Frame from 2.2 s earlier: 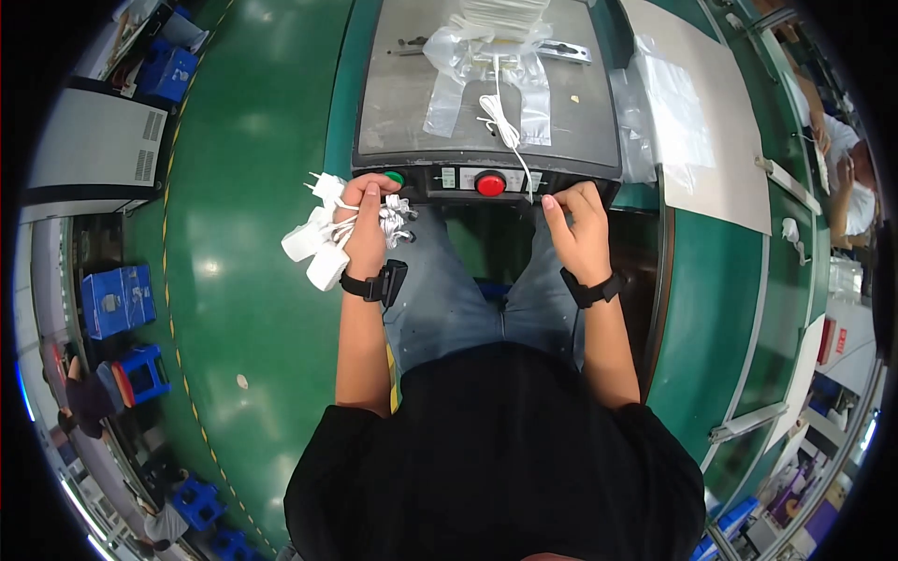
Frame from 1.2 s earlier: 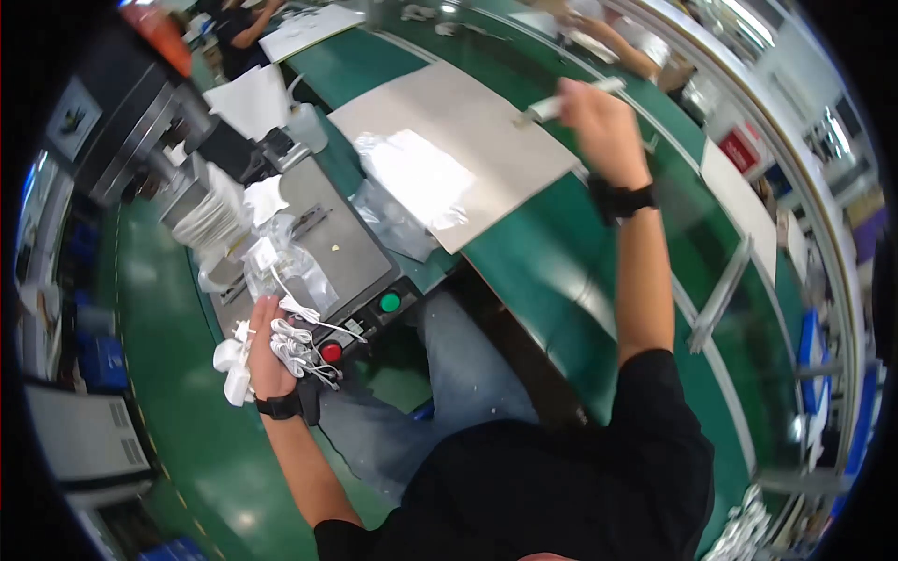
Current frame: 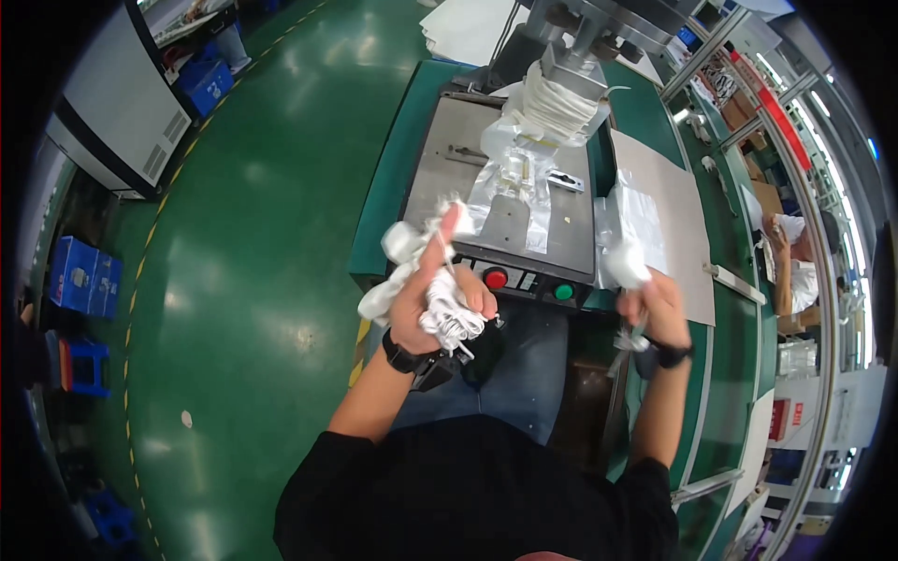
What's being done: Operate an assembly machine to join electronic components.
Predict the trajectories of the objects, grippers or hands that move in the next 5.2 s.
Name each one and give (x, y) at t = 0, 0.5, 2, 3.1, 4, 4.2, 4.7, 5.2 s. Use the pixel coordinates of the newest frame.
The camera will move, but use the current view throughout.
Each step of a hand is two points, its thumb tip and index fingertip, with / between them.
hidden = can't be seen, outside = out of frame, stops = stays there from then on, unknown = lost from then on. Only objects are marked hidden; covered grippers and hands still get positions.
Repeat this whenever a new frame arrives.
bunch of white chargers: (418, 280) (344, 353) (363, 292) (758, 428) outside stops
white charger with cable: (626, 266) (526, 170) stops
left hand: (437, 255)/(482, 229) (368, 340)/(391, 319) (390, 260)/(406, 256) (564, 409)/(581, 392) (469, 347)/(476, 346) (471, 352)/(477, 352) (501, 344)/(506, 350) (490, 345)/(496, 350)
right hand: (647, 280)/(627, 276) (515, 175)/(527, 164) (540, 298)/(543, 299) (719, 439)/(734, 430) (702, 473)/(709, 465) (723, 492)/(730, 485) (714, 487)/(723, 481) (724, 469)/(731, 456)

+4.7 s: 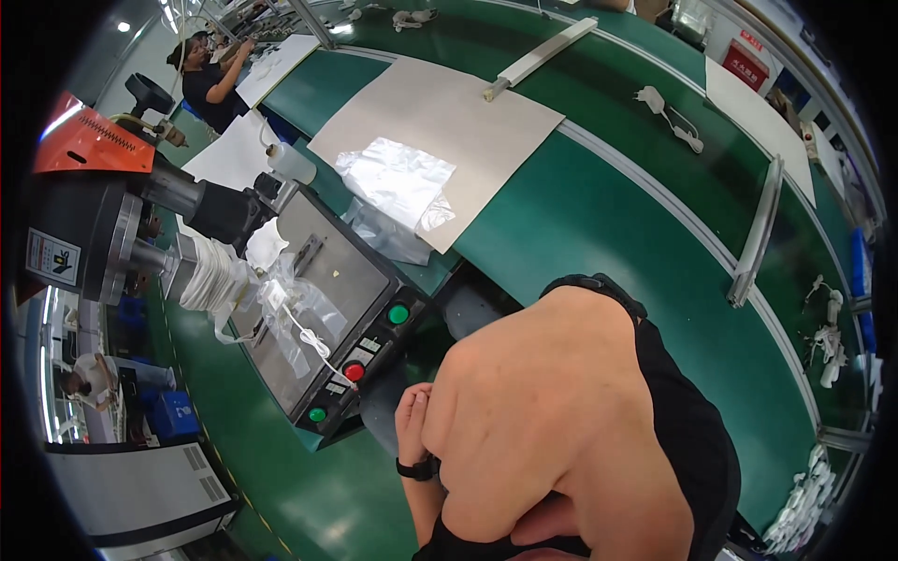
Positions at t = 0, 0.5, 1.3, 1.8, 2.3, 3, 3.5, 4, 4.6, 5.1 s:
white charger with cable: (278, 297) (278, 297) (278, 297) (278, 297) (273, 305) (340, 479) (312, 449) (323, 435) (300, 424) (308, 350)
white charger with cable: (652, 100) (652, 100) (652, 100) (684, 94) (387, 250) (285, 275) (290, 300) stops
white charger with cable: hidden hidden hidden (657, 136) (657, 136) (657, 136) (657, 136) (657, 136) (657, 136) (578, 166)
left hand: (419, 393)/(432, 387) (417, 399)/(429, 393) (367, 388)/(380, 382) (299, 347)/(303, 339) (288, 321)/(296, 309) (327, 471)/(319, 449) (308, 433)/(314, 410) (316, 416)/(316, 403) (270, 418)/(285, 406) (284, 334)/(294, 319)
right hand: (554, 520)/(525, 534) (491, 527)/(460, 521) (687, 104)/(689, 103) (687, 96)/(687, 98) (430, 233)/(417, 227) (296, 304)/(290, 280) (292, 319)/(289, 290) (377, 350)/(392, 338) (683, 106)/(704, 104) unknown

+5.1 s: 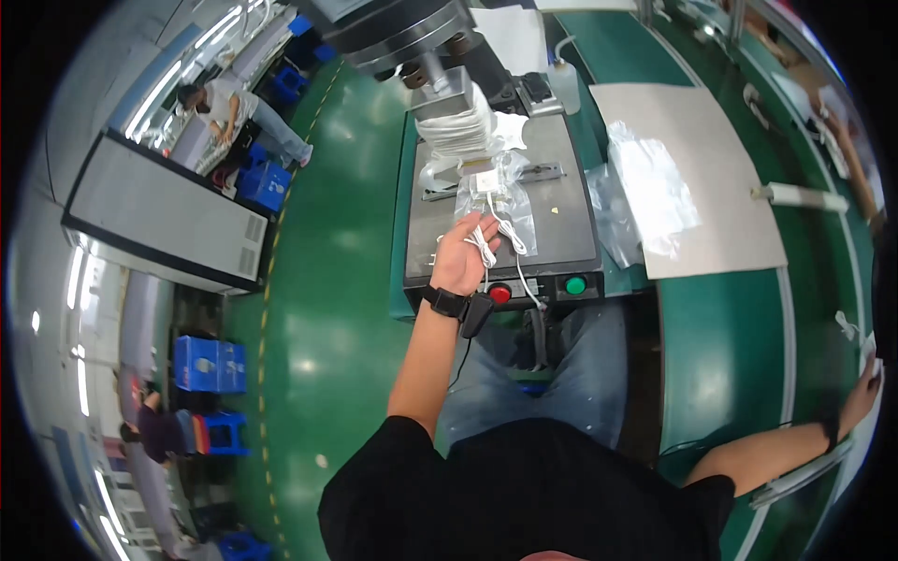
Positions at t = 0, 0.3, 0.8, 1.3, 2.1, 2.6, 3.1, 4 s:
white charger with cable: (474, 244) (449, 240) (318, 341) hidden hidden hidden hidden hidden
white charger with cable: (487, 184) (485, 187) (301, 289) (399, 342) (379, 367) (387, 347) (392, 341) (398, 335)
white charger with cable: (796, 333) (753, 312) (509, 210) (486, 185) (500, 176) (492, 177) (493, 179) (491, 187)
left hand: (468, 216)/(484, 211) (482, 206)/(499, 202) (331, 331)/(326, 303) (376, 353)/(393, 341) (387, 341)/(403, 353) (397, 325)/(412, 337) (411, 310)/(422, 319) (425, 297)/(434, 297)

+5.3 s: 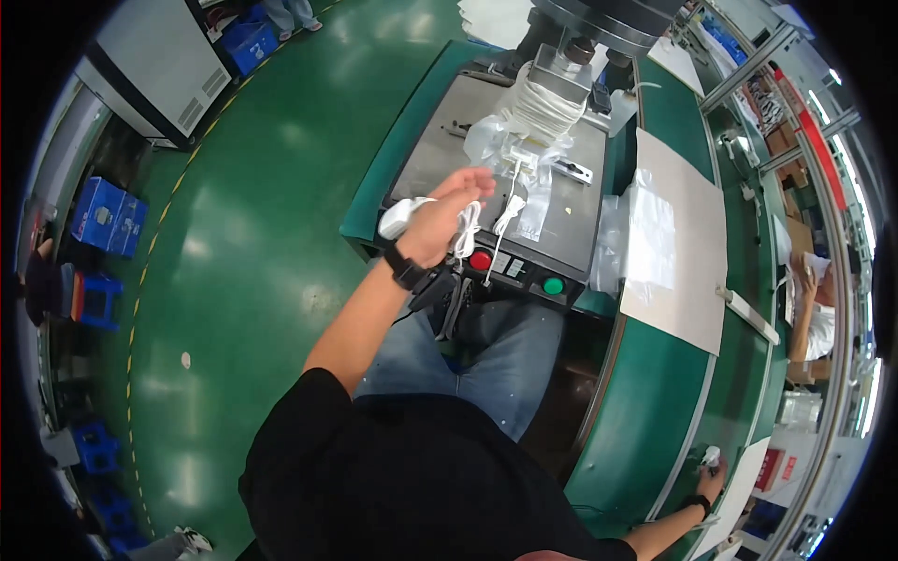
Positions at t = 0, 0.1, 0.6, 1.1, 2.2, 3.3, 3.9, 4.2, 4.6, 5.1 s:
white charger with cable: (401, 217) (417, 207) (449, 183) hidden hidden hidden hidden hidden hidden hidden
white charger with cable: (521, 161) (521, 161) (527, 156) (257, 268) hidden hidden hidden hidden hidden hidden
white charger with cable: (710, 457) (709, 455) (763, 422) (539, 162) (528, 154) (528, 154) (528, 154) (528, 154) (521, 161) (251, 228)
white charger with cable: hidden hidden (750, 376) (750, 376) (750, 376) (750, 376) (731, 415) (760, 410) (643, 303) (534, 149)
left hand: (476, 187)/(487, 172) (497, 183)/(507, 174) (510, 171)/(542, 182) (315, 242)/(343, 207) (387, 232)/(400, 231) (384, 223)/(391, 222) (473, 213)/(481, 201) (510, 190)/(515, 185) (500, 185)/(526, 193) (282, 268)/(310, 211)
right hand: (703, 470)/(719, 455) (703, 464)/(718, 453) (742, 423)/(755, 406) (551, 175)/(538, 180) (520, 197)/(534, 173) (748, 359)/(742, 353) (730, 415)/(736, 412) (762, 415)/(759, 405) (655, 328)/(642, 309) (529, 162)/(536, 161)

